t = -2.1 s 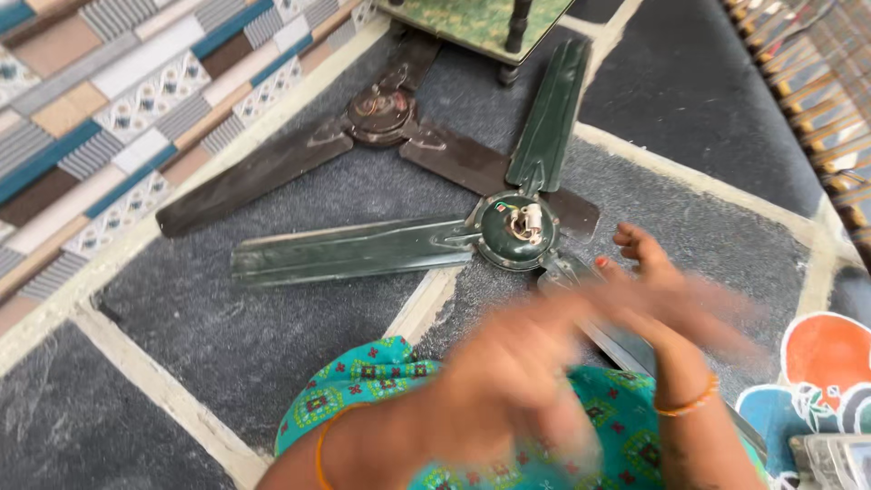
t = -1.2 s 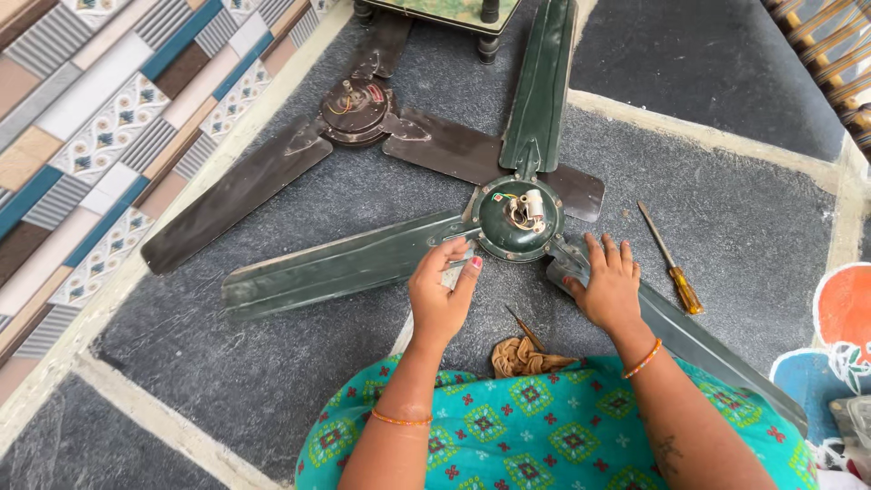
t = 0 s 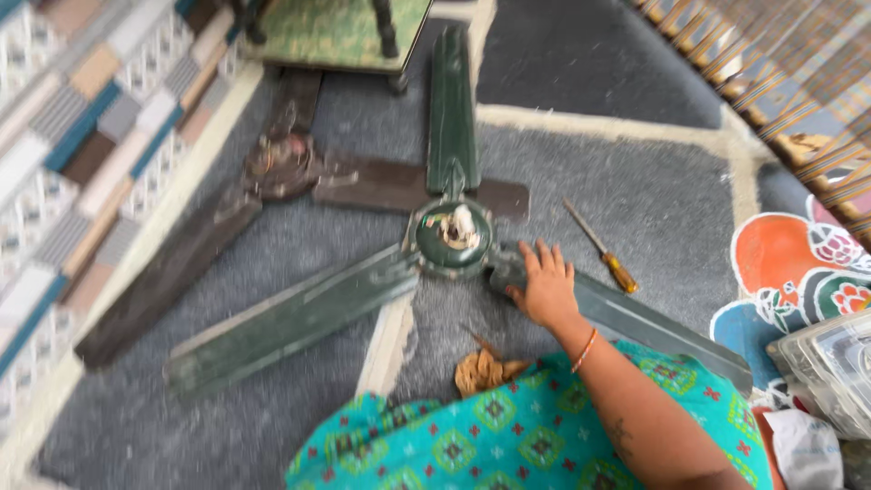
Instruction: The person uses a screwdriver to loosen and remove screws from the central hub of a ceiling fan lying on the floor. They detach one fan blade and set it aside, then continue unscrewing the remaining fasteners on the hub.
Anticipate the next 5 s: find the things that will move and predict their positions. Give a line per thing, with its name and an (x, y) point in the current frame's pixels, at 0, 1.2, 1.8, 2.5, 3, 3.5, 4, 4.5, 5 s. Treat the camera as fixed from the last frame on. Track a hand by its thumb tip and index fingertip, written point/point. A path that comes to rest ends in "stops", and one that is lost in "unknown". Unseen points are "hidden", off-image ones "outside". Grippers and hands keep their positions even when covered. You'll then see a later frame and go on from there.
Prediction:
screwdriver with amber handle: (603, 250) (603, 250) (603, 250) (605, 243) (600, 226) (548, 233) (544, 217) (531, 223) (519, 226)
left hand: (451, 253)/(437, 239) (381, 270)/(371, 262) (385, 272)/(375, 268) (400, 279)/(382, 274) (395, 276)/(378, 271) (358, 284)/(337, 273) (385, 299)/(346, 279) (391, 302)/(354, 283) (390, 305)/(355, 285)
right hand: (510, 292)/(523, 243) (504, 280)/(522, 231) (522, 260)/(544, 211) (603, 272)/(626, 260) (606, 233)/(620, 241) (575, 209)/(574, 210) (567, 206)/(576, 196) (548, 210)/(559, 202) (533, 212)/(550, 188)

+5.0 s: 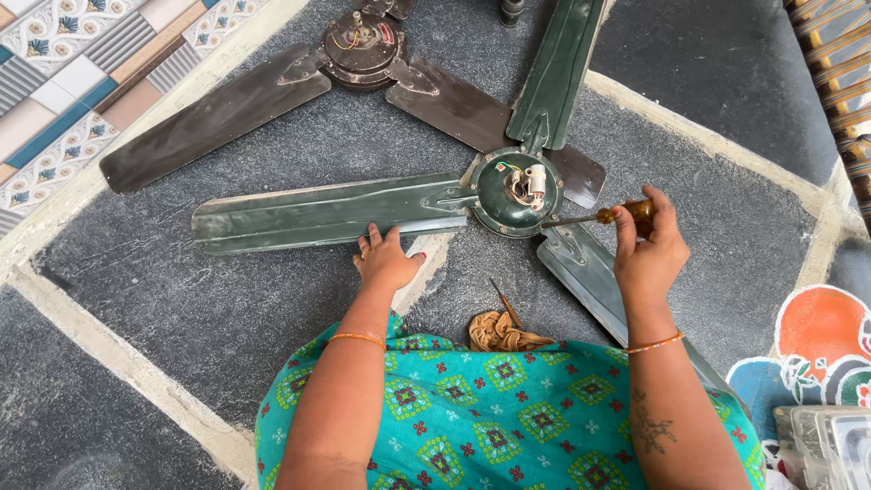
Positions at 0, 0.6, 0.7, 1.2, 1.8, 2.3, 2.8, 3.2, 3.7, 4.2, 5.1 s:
screwdriver with amber handle: (600, 216) (594, 200) (594, 198) (597, 203) (595, 211) (592, 212) stops
right hand: (617, 207)/(645, 187) (610, 187)/(630, 162) (611, 186)/(630, 161) (610, 190)/(644, 175) (610, 196)/(634, 201) (602, 199)/(631, 200) (604, 197)/(632, 200) (602, 199)/(631, 203) (596, 200)/(629, 208) (594, 200)/(628, 209) (591, 198)/(618, 213)

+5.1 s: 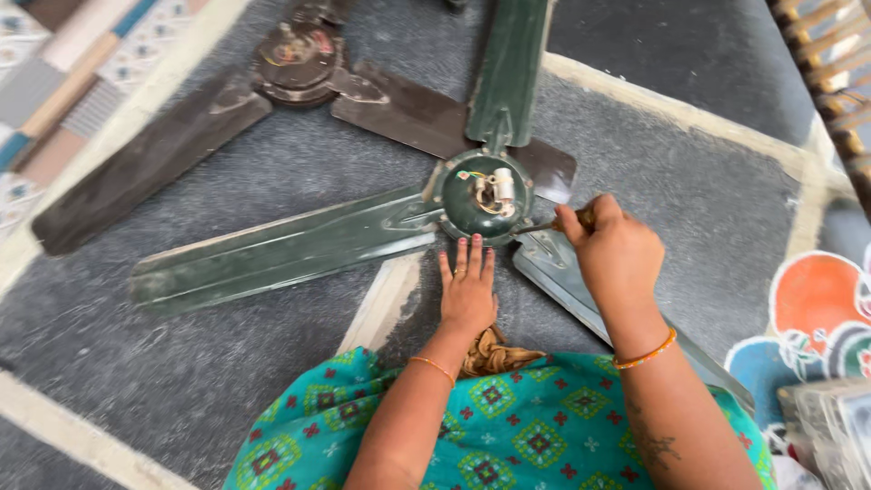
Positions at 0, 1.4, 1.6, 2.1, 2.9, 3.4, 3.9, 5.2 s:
screwdriver with amber handle: (558, 223) (550, 220) (548, 217) stops
right hand: (561, 208)/(591, 222) (561, 213)/(581, 202) (555, 210)/(582, 199) (555, 214)/(556, 181) (562, 217)/(552, 186) (554, 217)/(562, 180) (559, 215)/(578, 190) (577, 205)/(586, 192)

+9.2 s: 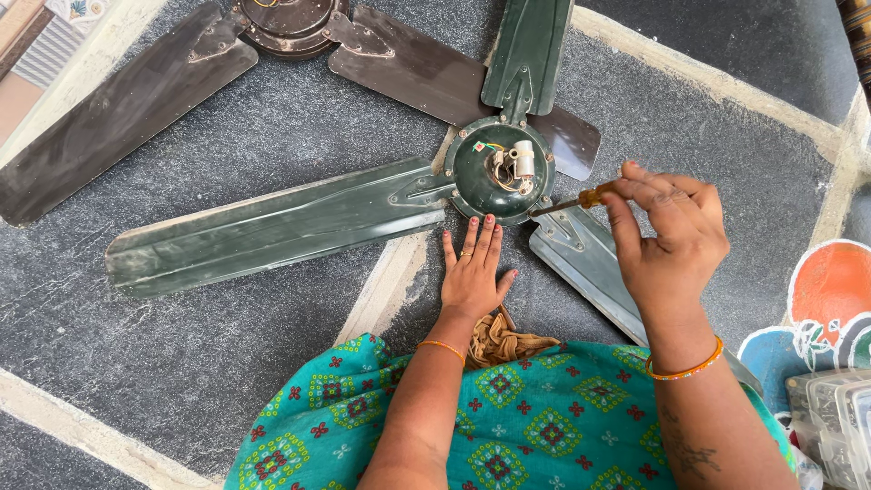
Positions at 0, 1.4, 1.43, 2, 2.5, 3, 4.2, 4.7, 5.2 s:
screwdriver with amber handle: (582, 199) hidden hidden (662, 319) (750, 334) (663, 245) (602, 198) stops
left hand: (514, 272)/(496, 227) (121, 337)/(29, 329) (144, 327)/(55, 326) (372, 280)/(301, 262) (379, 280)/(310, 260) (394, 263)/(337, 232) (433, 264)/(395, 223) stops
right hand: (615, 194)/(618, 186) outside outside (672, 336)/(660, 317) (776, 378)/(762, 362) (705, 255)/(720, 240) (624, 185)/(646, 172) (617, 191)/(641, 174) (614, 191)/(638, 172)

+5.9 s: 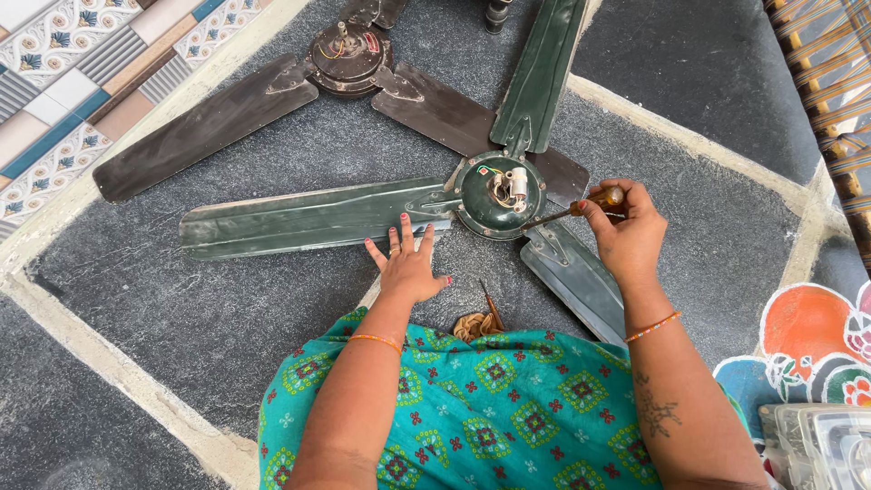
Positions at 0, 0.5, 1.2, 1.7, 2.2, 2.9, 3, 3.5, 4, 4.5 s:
screwdriver with amber handle: (573, 210) (573, 209) (573, 211) (570, 209) (571, 207) (563, 205) (563, 204) (571, 208) (603, 200) (638, 191)
right hand: (584, 202)/(601, 188) (583, 202)/(601, 186) (584, 203)/(603, 187) (580, 200)/(616, 183) (577, 201)/(610, 180) (572, 197)/(595, 177) (577, 194)/(594, 174) (579, 198)/(607, 182) (804, 195)/(816, 206) (660, 196)/(682, 186)

